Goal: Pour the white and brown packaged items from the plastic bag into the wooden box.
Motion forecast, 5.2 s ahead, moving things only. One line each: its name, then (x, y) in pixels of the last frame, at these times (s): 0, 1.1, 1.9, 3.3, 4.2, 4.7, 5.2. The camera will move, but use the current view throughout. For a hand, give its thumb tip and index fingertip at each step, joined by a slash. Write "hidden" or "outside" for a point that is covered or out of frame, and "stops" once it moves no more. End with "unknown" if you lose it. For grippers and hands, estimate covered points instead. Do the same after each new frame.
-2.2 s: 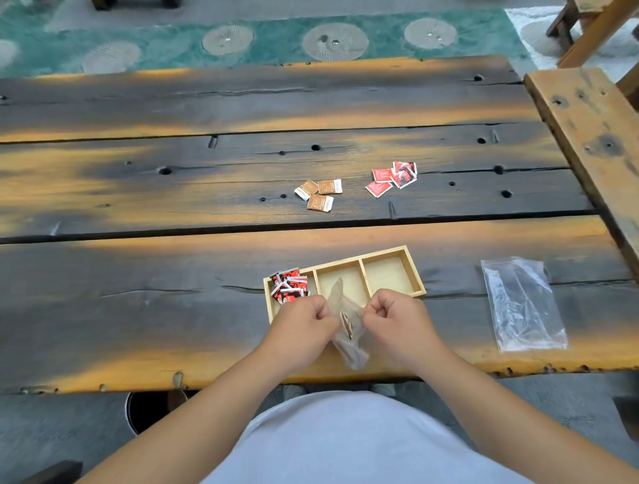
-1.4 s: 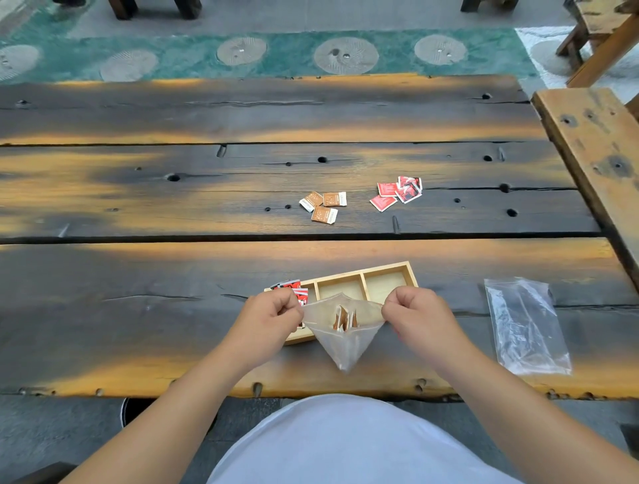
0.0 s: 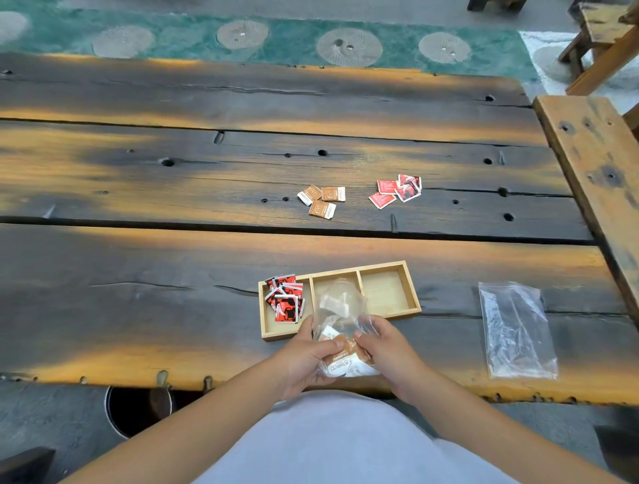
clear zip plastic bag: (341, 327) (343, 302) (346, 306) (369, 327) (608, 347) (571, 342) (564, 322)
bunch of white and brown packets: (344, 354) (338, 301) stops
left hand: (346, 347)/(334, 322) (331, 311)/(342, 309) (328, 322)/(343, 307) (349, 287)/(347, 283) (585, 293)/(581, 298) (552, 295)/(547, 291) (523, 284)/(505, 245)
right hand: (355, 333)/(351, 321) (365, 299)/(354, 299) (373, 301)/(361, 301) (403, 357)/(417, 383) outside (616, 392)/(616, 392) (575, 328)/(599, 308)

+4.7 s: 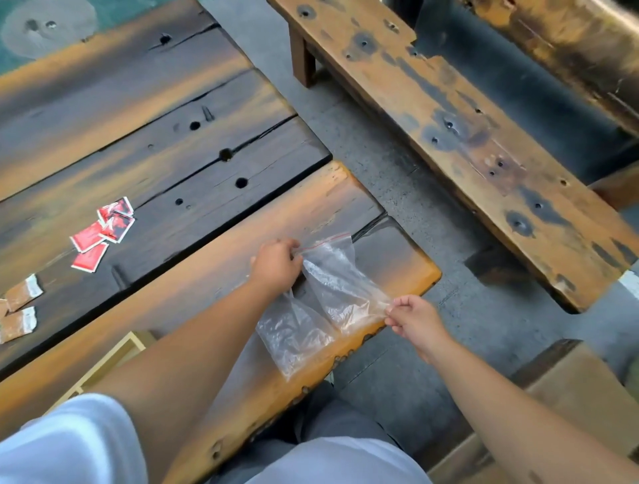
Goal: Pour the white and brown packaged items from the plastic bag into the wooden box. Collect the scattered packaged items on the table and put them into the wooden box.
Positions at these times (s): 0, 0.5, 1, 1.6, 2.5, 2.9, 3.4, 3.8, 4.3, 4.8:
clear zip plastic bag: (341, 284) (324, 270) stops
three brown and white packets: (17, 309) (17, 309) (17, 309) (17, 309) (17, 309) (12, 310) outside outside (5, 443) (63, 453)
left hand: (298, 255)/(298, 249) (224, 298)/(192, 260) (28, 460)/outside outside outside (11, 325)/outside outside outside outside outside/(40, 452)
right hand: (388, 310)/(389, 308) (304, 300)/(324, 255) (101, 435)/(79, 358) outside (2, 346)/(1, 307) (17, 316)/(18, 293) (1, 320)/outside outside (3, 446)/(5, 440) (63, 444)/(67, 440)

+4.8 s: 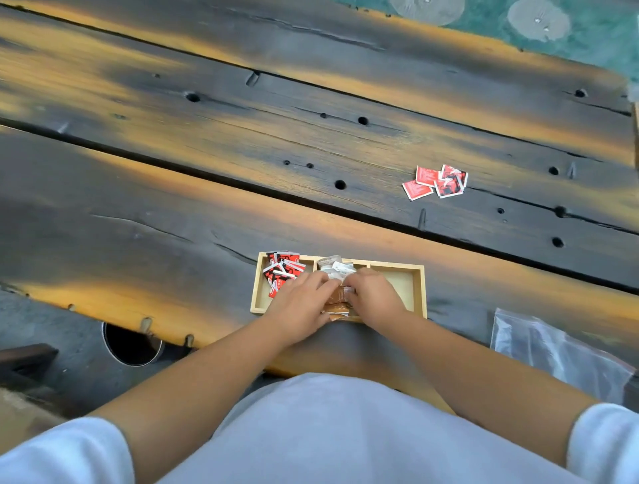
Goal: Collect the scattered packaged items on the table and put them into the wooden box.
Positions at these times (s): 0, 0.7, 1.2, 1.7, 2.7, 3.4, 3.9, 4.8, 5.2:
bunch of red packets: (436, 182) (436, 182) (436, 182) (436, 182) (437, 184) (415, 190) (422, 204) (349, 245) (288, 265)
left hand: (332, 317)/(336, 282) (345, 295)/(343, 256) (426, 260)/(426, 211) (430, 215)/(440, 178) (409, 203)/(411, 196) (413, 191)/(404, 180) (417, 207)/(417, 198) (343, 253)/(352, 239) (278, 271)/(287, 262)
right hand: (351, 292)/(345, 290) (363, 295)/(362, 270) (426, 271)/(446, 239) (456, 224)/(473, 196) (451, 181)/(455, 183) (419, 189)/(422, 181) (420, 207)/(426, 191) (359, 255)/(359, 239) (300, 271)/(293, 256)

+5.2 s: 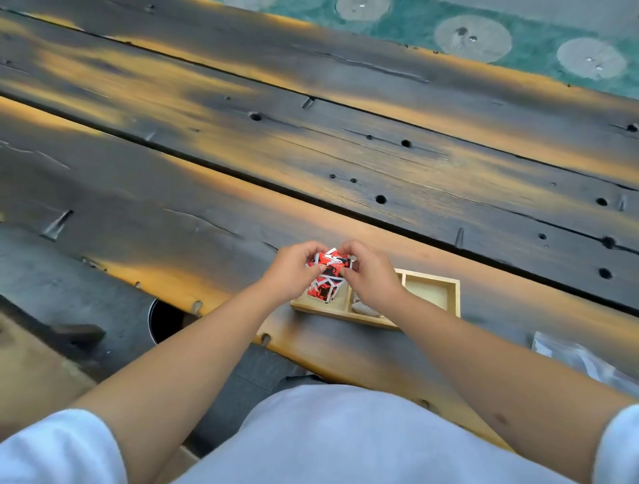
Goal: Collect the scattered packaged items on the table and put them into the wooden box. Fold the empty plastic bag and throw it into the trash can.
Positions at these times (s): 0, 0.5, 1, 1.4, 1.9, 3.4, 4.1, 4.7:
clear zip plastic bag: (609, 375) (609, 375) (609, 375) (609, 375) (609, 375) (609, 375) outside outside
bunch of red packets: (332, 262) (322, 274) (323, 270) (326, 269) (332, 271) stops
left hand: (322, 267)/(331, 259) (314, 277)/(317, 268) (310, 280)/(315, 272) (320, 280)/(322, 261) (363, 305)/(363, 257) outside outside/(634, 446) outside/(638, 405)
right hand: (342, 268)/(337, 254) (336, 279)/(329, 272) (338, 293)/(334, 279) (331, 283)/(334, 264) (379, 325)/(406, 281) (638, 483)/outside outside outside

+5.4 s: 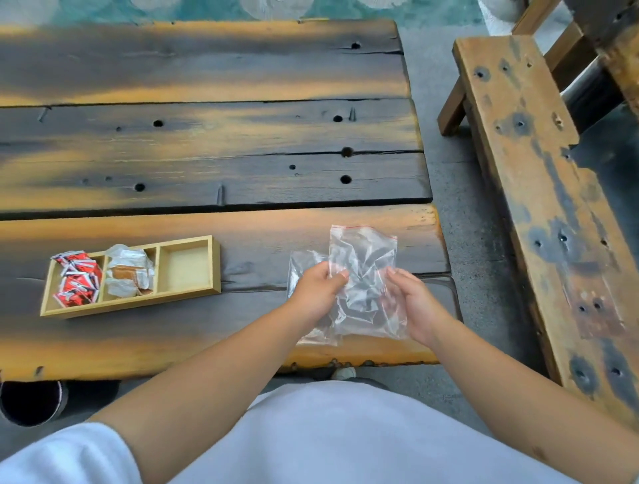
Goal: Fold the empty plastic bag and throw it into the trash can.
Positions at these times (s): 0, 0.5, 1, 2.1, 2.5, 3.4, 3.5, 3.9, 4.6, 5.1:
clear zip plastic bag: (364, 281) (313, 294) (320, 296) (318, 274) (298, 273) (280, 270) (278, 268) (263, 283) (67, 447) outside
clear zip plastic bag: (305, 271) (305, 271) (318, 297) (315, 277) (294, 281) (277, 271) (275, 269) (260, 284) (60, 453) outside
left hand: (346, 268)/(343, 279) (290, 291)/(295, 295) (292, 294)/(294, 293) (287, 264)/(288, 265) (257, 259)/(255, 262) (249, 280)/(243, 245) (243, 277)/(235, 237) (232, 298)/(237, 290) outside outside
right hand: (378, 271)/(369, 275) (325, 283)/(327, 298) (334, 282)/(348, 291) (333, 257)/(338, 261) (318, 268)/(322, 271) (292, 283)/(293, 263) (289, 282)/(292, 262) (282, 288)/(280, 272) (81, 430)/(79, 417) outside

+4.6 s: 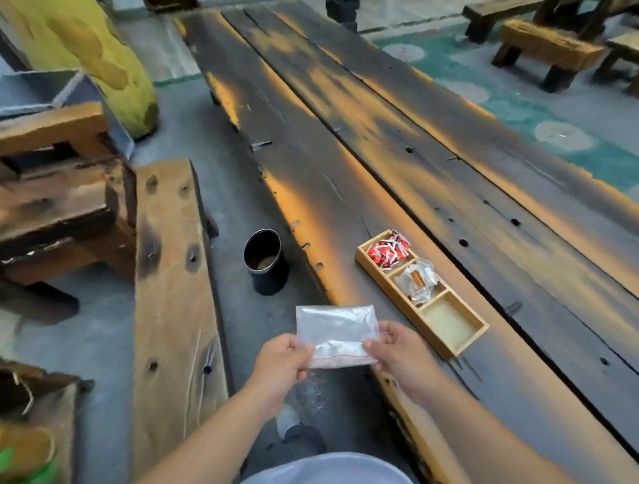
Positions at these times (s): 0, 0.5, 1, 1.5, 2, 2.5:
clear zip plastic bag: (337, 335) (242, 257) (237, 220) (239, 201) (252, 233) (262, 245)
clear zip plastic bag: (337, 335) (242, 257) (237, 220) (239, 201) (252, 233) (262, 245)
left hand: (310, 348)/(306, 356) (222, 271)/(216, 276) (216, 231)/(218, 231) (218, 206)/(218, 202) (235, 234)/(237, 233) (243, 241)/(242, 248)
right hand: (363, 343)/(363, 334) (266, 263)/(267, 251) (255, 218)/(259, 208) (252, 199)/(256, 196) (263, 234)/(263, 231) (267, 245)/(278, 250)

